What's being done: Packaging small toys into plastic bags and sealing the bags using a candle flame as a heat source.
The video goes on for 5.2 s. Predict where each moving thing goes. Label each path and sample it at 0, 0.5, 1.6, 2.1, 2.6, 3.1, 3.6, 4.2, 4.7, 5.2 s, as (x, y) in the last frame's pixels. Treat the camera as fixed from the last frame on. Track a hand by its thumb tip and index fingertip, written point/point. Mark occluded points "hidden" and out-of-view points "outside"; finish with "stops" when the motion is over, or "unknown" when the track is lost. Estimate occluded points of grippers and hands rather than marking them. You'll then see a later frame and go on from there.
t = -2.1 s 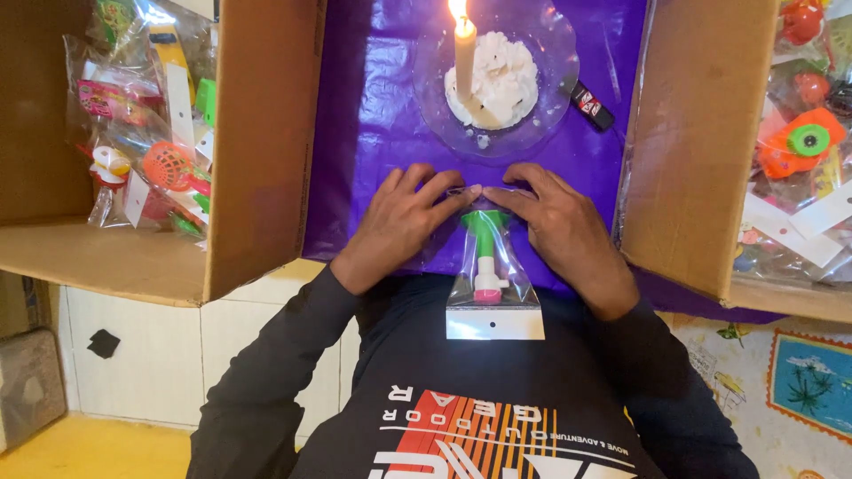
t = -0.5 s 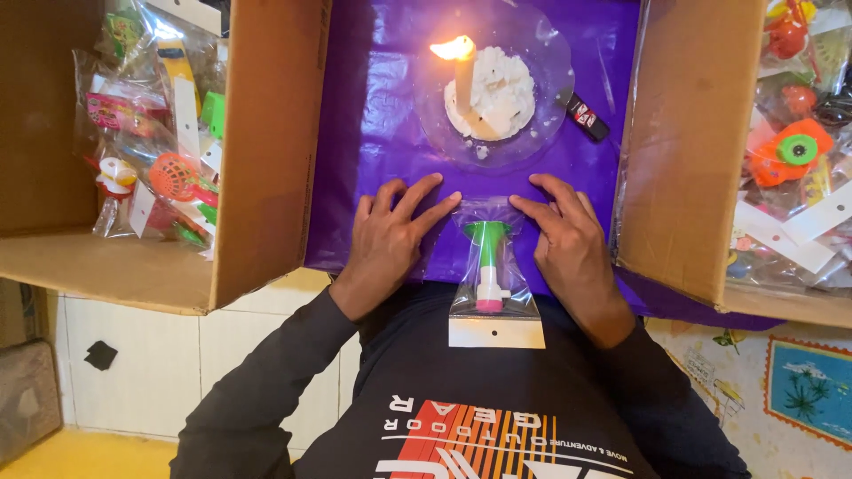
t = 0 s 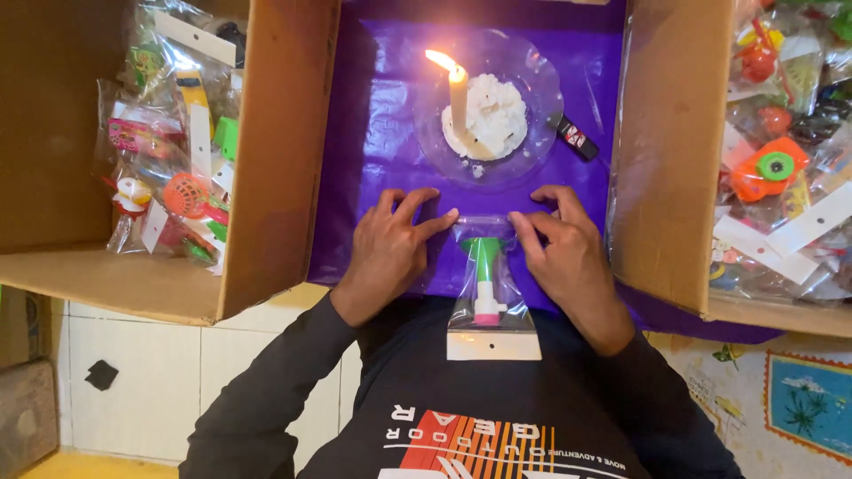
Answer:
left hand: (418, 237)/(452, 224) (457, 216)/(453, 212) (467, 216)/(460, 215) (464, 219)/(467, 222) (463, 222)/(464, 222) (464, 225)/(472, 220) (461, 226)/(474, 219) (436, 227)/(465, 221) (428, 228)/(460, 220) (424, 229)/(459, 218)
right hand: (516, 216)/(517, 220) (501, 222)/(505, 213) (514, 224)/(507, 219) (519, 225)/(508, 222) (520, 227)/(505, 221) (519, 224)/(489, 219) (520, 226)/(494, 220) (524, 235)/(501, 221) (531, 233)/(510, 220) (525, 232)/(515, 224)

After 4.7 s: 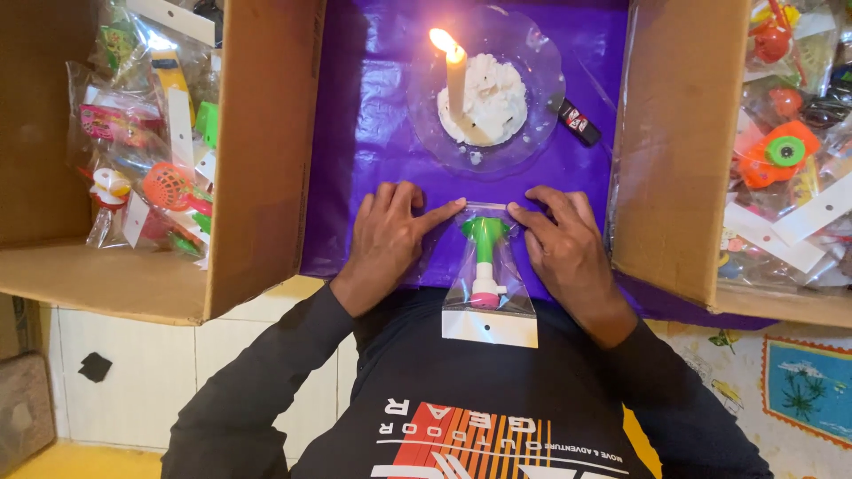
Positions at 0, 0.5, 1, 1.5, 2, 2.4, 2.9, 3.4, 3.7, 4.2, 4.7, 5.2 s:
left hand: (425, 218)/(458, 209) (421, 219)/(458, 206) (465, 204)/(452, 207) (467, 204)/(463, 201) (471, 208)/(461, 204) (468, 209)/(463, 211) (464, 207)/(466, 213) (463, 216)/(460, 225) (463, 221)/(468, 226) (462, 221)/(467, 223) (449, 223)/(470, 222) (434, 225)/(465, 221)
right hand: (532, 222)/(510, 209) (526, 222)/(516, 213) (502, 204)/(515, 205) (514, 212)/(514, 210) (514, 214)/(515, 211) (518, 213)/(511, 209) (522, 215)/(508, 215) (519, 221)/(509, 221) (518, 225)/(509, 219) (516, 225)/(502, 218) (525, 234)/(507, 222) (536, 236)/(514, 223)

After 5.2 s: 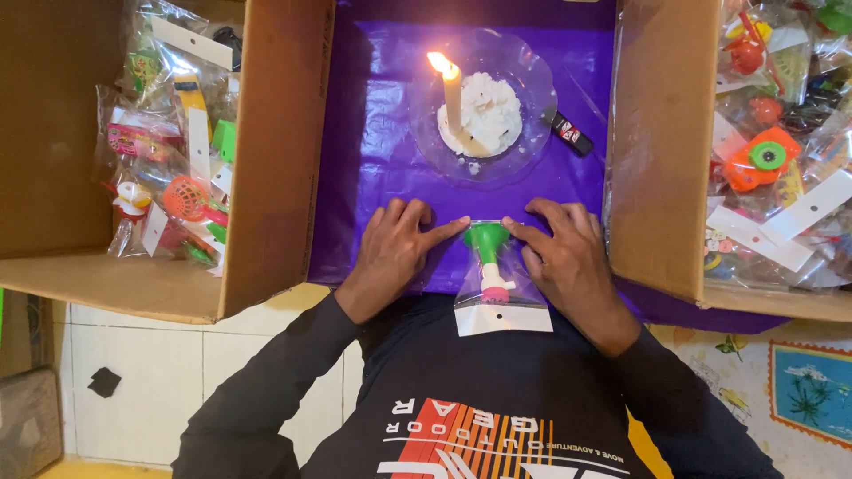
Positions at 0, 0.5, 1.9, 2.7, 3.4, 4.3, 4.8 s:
clear plastic bag with green toy trumpet: (493, 273) (488, 276) (462, 282) (465, 279) (471, 265) (456, 236) (461, 226)
left hand: (434, 231)/(463, 228) (424, 231)/(458, 227) (471, 216)/(472, 215) (460, 232)/(461, 226) (455, 232)/(452, 218) (449, 203)/(444, 190) (447, 187)/(447, 184)
right hand: (532, 241)/(510, 229) (528, 242)/(513, 229) (500, 235)/(501, 233) (488, 229)/(485, 223) (491, 219)/(491, 210) (476, 193)/(476, 198) (487, 186)/(492, 189)

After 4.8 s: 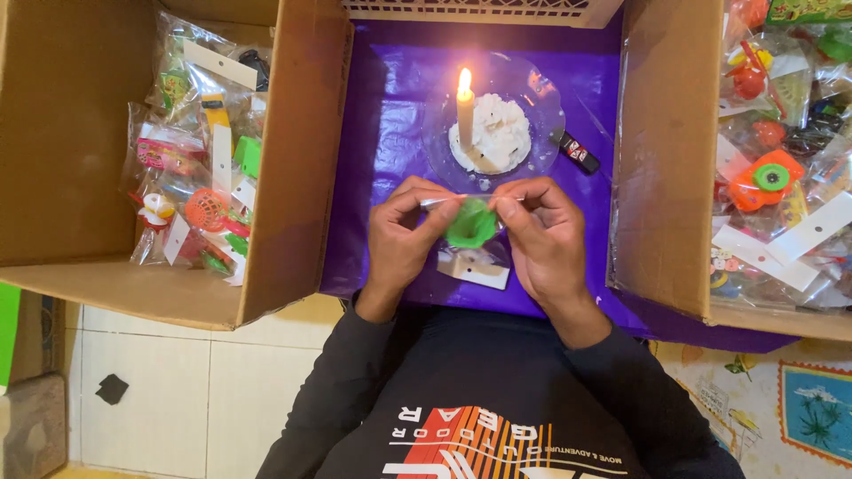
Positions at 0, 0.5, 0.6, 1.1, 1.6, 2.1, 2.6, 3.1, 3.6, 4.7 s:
clear plastic bag with green toy trumpet: (473, 239) (466, 240) (465, 237) (448, 224) (443, 208) (429, 197) (425, 191) (434, 187) (450, 180) (489, 177)
left hand: (461, 202)/(460, 199) (435, 195)/(438, 191) (435, 196)/(436, 190) (407, 165)/(409, 168) (399, 154)/(399, 156) (374, 145)/(374, 162) (365, 131)/(368, 155) (371, 125)/(375, 149) (391, 116)/(393, 141) (440, 98)/(443, 120)
right hand: (498, 202)/(503, 204) (498, 196)/(500, 194) (500, 192)/(500, 189) (482, 160)/(481, 161) (477, 147)/(477, 150) (457, 130)/(468, 151) (447, 113)/(465, 141) (457, 106)/(482, 135) (478, 101)/(487, 121) (533, 99)/(540, 116)

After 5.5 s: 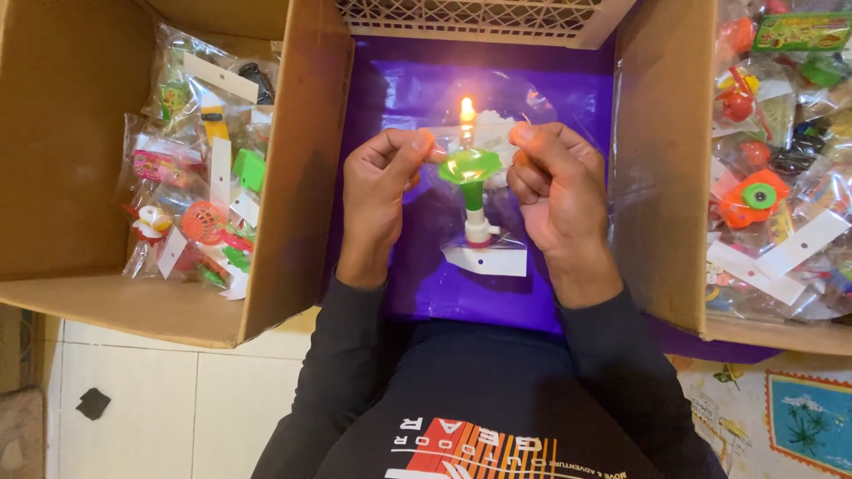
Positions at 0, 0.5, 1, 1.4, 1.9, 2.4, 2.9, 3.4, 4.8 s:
clear plastic bag with green toy trumpet: (475, 200) (474, 195) (501, 206) (470, 203) (506, 215) (475, 211) (485, 208) (474, 221) (506, 249)
left hand: (428, 133)/(429, 150) (428, 121)/(434, 142) (468, 118)/(468, 141) (428, 118)/(434, 146) (479, 116)/(479, 142) (436, 114)/(444, 145) (444, 113)/(451, 142) (449, 181)/(445, 190) (492, 229)/(489, 223)
right hand: (517, 131)/(523, 149) (519, 127)/(524, 145) (556, 139)/(557, 152) (520, 134)/(528, 152) (567, 149)/(570, 163) (530, 138)/(535, 153) (541, 138)/(549, 155) (545, 215)/(547, 152) (521, 210)/(508, 219)

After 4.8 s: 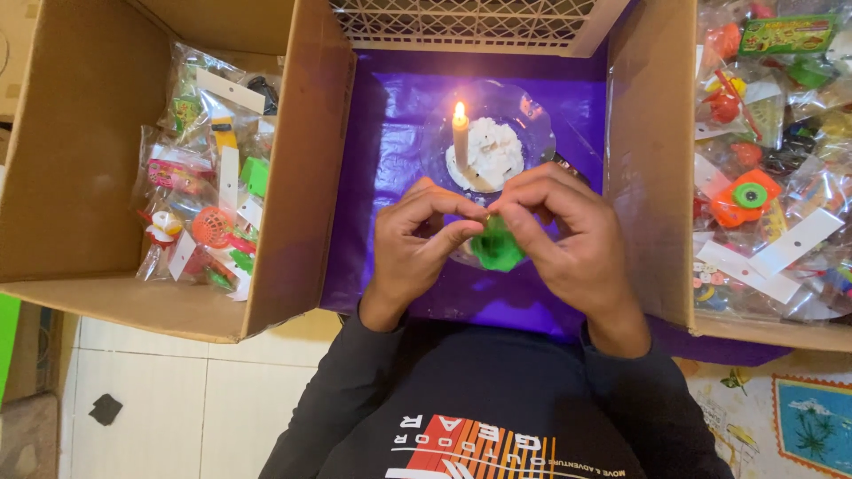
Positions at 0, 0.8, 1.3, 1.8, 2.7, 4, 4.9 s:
clear plastic bag with green toy trumpet: (494, 242) (479, 239) (474, 240) (466, 233) (455, 231) (454, 228) (446, 227)
left hand: (480, 223)/(478, 218) (466, 214)/(465, 197) (458, 205)/(462, 205) (452, 204)/(457, 197) (466, 222)/(462, 212) (450, 192)/(452, 190) (412, 176)/(418, 175)
right hand: (506, 204)/(495, 213) (514, 218)/(514, 215) (519, 210)/(509, 215) (498, 232)/(497, 224) (489, 211)/(491, 211) (481, 202)/(487, 194) (478, 171)/(478, 173)

